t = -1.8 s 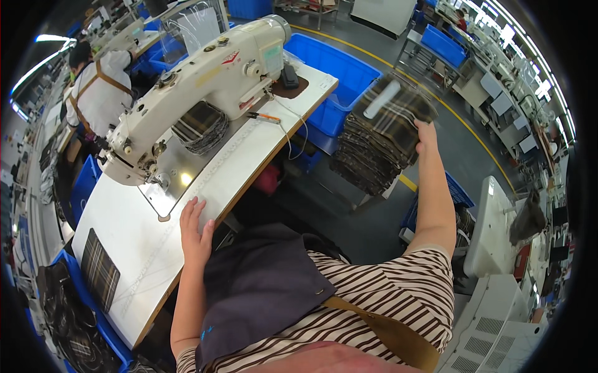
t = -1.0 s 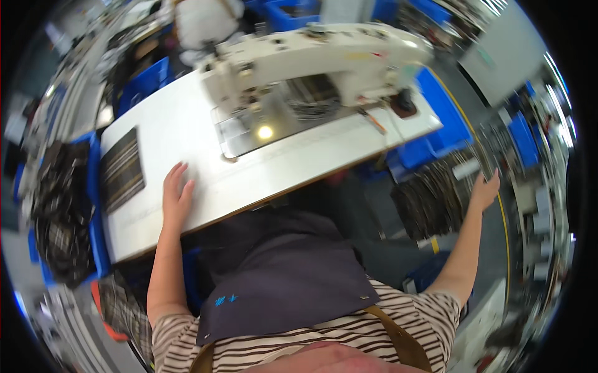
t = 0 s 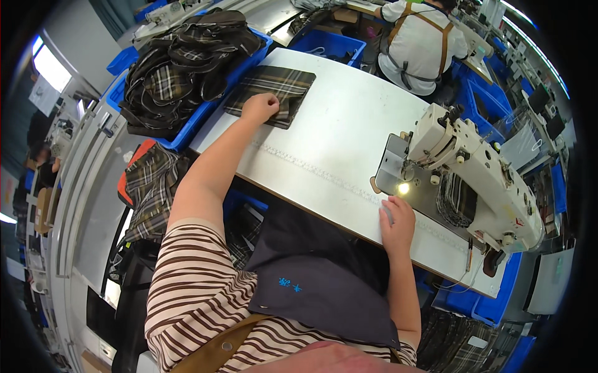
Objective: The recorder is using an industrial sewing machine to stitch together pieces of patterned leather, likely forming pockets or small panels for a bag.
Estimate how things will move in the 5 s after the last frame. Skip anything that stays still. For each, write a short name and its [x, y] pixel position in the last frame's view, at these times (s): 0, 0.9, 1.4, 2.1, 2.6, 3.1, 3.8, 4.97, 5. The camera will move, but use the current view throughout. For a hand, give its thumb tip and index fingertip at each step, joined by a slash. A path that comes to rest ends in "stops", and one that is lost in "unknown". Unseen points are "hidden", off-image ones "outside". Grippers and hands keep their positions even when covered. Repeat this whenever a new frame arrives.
plain plaid panel: [273, 94] [347, 187] [345, 187] [345, 187] hidden hidden hidden hidden hidden
plaid panel with white strip: hidden hidden [155, 181] [218, 164] [338, 188] [334, 193] [338, 197] stops
left hand: [275, 104]/[275, 103] [347, 202]/[350, 182] [166, 183]/[156, 178] [178, 127]/[179, 123] [340, 131]/[333, 128] [380, 172]/[377, 163] [382, 165]/[376, 161] [378, 171]/[383, 169] [380, 175]/[386, 171]
right hand: [382, 212]/[386, 204] [374, 216]/[379, 196] [373, 211]/[378, 193] [371, 214]/[377, 196] [366, 220]/[372, 208] [358, 231]/[365, 219] [371, 236]/[373, 226] stops

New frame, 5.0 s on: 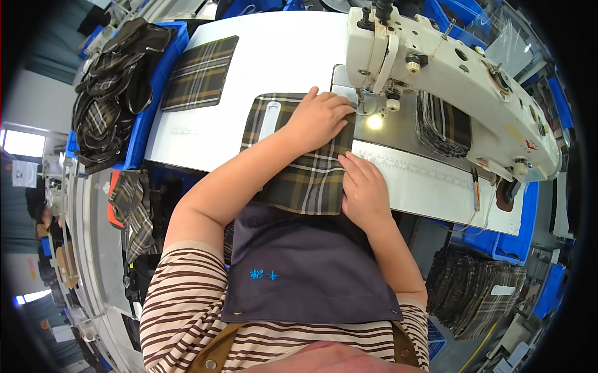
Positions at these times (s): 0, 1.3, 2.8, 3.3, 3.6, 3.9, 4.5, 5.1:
plaid panel with white strip: [298, 154] [302, 144] [303, 144] [302, 143] [303, 140] [305, 128] [308, 103] [310, 82]
left hand: [339, 115]/[345, 109] [342, 174]/[350, 152] [321, 206]/[325, 204] [330, 208]/[339, 191] [331, 195]/[348, 173] [335, 182]/[351, 158] [345, 153]/[356, 130] [349, 126]/[350, 106]
right hand: [347, 187]/[345, 175] [349, 197]/[349, 185] [338, 215]/[337, 210] [343, 217]/[343, 210] [344, 211]/[344, 207] [348, 195]/[346, 190] [356, 165]/[356, 161] [362, 141]/[360, 131]

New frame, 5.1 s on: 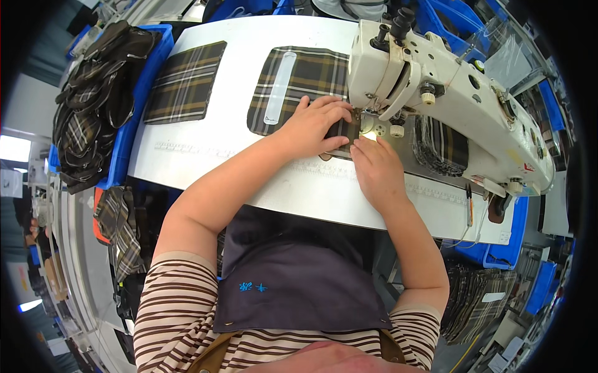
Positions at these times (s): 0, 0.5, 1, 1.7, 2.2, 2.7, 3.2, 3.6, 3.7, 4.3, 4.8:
plaid panel with white strip: [303, 94] [306, 77] [305, 73] [307, 72] [290, 96] [353, 209] [492, 312] [486, 312] stops
left hand: [343, 143]/[345, 122] [346, 118]/[346, 100] [347, 108]/[348, 90] [344, 99]/[344, 80] [305, 118]/[305, 94] [314, 239]/[331, 207] [318, 201]/[332, 176] [280, 173]/[291, 147] [271, 161]/[279, 134] [198, 101]/[197, 92] [183, 86]/[185, 88]
right hand: [357, 159]/[355, 149] [354, 156]/[360, 132] [356, 155]/[362, 134] [359, 154]/[365, 137] [312, 234]/[313, 220] [382, 229]/[387, 209] [489, 323]/[496, 323] [483, 319]/[493, 332] [494, 311]/[504, 318] [333, 175]/[333, 171] [325, 172]/[326, 169]

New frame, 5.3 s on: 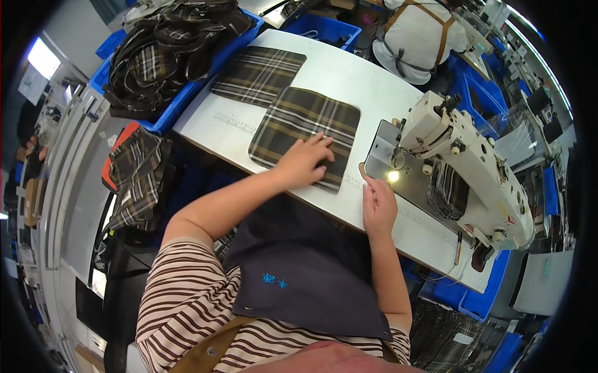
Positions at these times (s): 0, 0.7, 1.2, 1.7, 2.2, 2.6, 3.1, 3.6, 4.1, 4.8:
plain plaid panel: [305, 136] [328, 166] [328, 166] hidden hidden hidden hidden hidden hidden hidden
plaid panel with white strip: hidden [132, 163] [178, 146] [325, 172] [324, 179] [324, 177] [327, 180] [328, 179] [336, 185] [338, 183]
left hand: [320, 167]/[327, 158] [173, 157]/[159, 144] [161, 133]/[161, 123] [307, 107]/[304, 108] [371, 166]/[369, 154] [371, 153]/[367, 149] [372, 150]/[368, 148] [373, 150]/[370, 149] [377, 172]/[385, 166] [380, 169]/[388, 162]
right hand: [363, 190]/[364, 182] [356, 190]/[362, 174] [355, 190]/[361, 174] [352, 200]/[354, 183] [348, 213]/[353, 204] [350, 218]/[357, 204] [357, 221]/[361, 208] [359, 221]/[362, 207] [361, 230]/[365, 214] [368, 226]/[371, 209]

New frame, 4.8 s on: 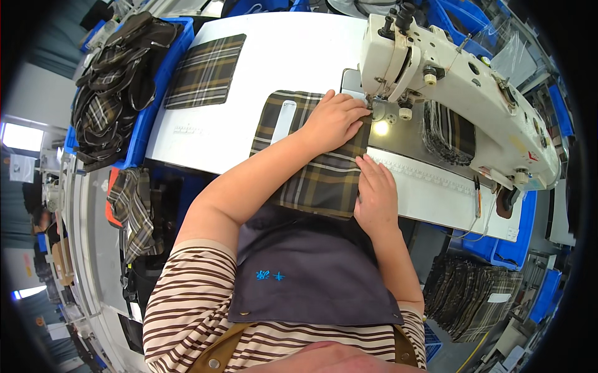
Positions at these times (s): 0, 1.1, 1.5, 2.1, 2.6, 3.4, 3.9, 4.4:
plaid panel with white strip: [312, 154] [310, 151] [309, 151] [309, 151] [307, 144] [315, 112] [318, 91] [322, 76]
left hand: [359, 123]/[366, 113] [332, 214]/[340, 209] [332, 215]/[340, 211] [336, 213]/[341, 210] [343, 189]/[358, 166] [349, 164]/[363, 140] [355, 141]/[364, 116] [358, 118]/[358, 98]
right hand: [362, 192]/[360, 172] [337, 215]/[333, 224] [336, 216]/[332, 225] [356, 216]/[358, 211] [349, 215]/[349, 206] [361, 177]/[361, 172] [367, 156]/[365, 148] [370, 135]/[370, 127]

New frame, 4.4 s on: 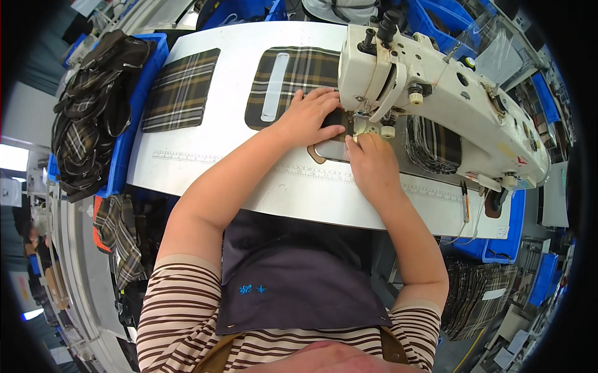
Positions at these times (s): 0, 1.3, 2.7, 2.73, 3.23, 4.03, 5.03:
plaid panel with white strip: [299, 90] [301, 78] [507, 309] [514, 303] [485, 300] [485, 318] [485, 318]
plain plaid panel: [179, 91] [179, 91] [179, 91] [179, 91] [179, 91] [179, 91] [237, 127]
left hand: [339, 132]/[338, 110] [337, 110]/[339, 93] [309, 208]/[327, 185] [309, 201]/[326, 180] [284, 155]/[294, 140] [190, 102]/[188, 94] [255, 144]/[253, 142]
right hand: [352, 150]/[352, 142] [353, 147]/[354, 140] [490, 283]/[507, 268] [503, 296]/[519, 284] [482, 323]/[489, 326] [330, 185]/[329, 180] [322, 184]/[323, 180]

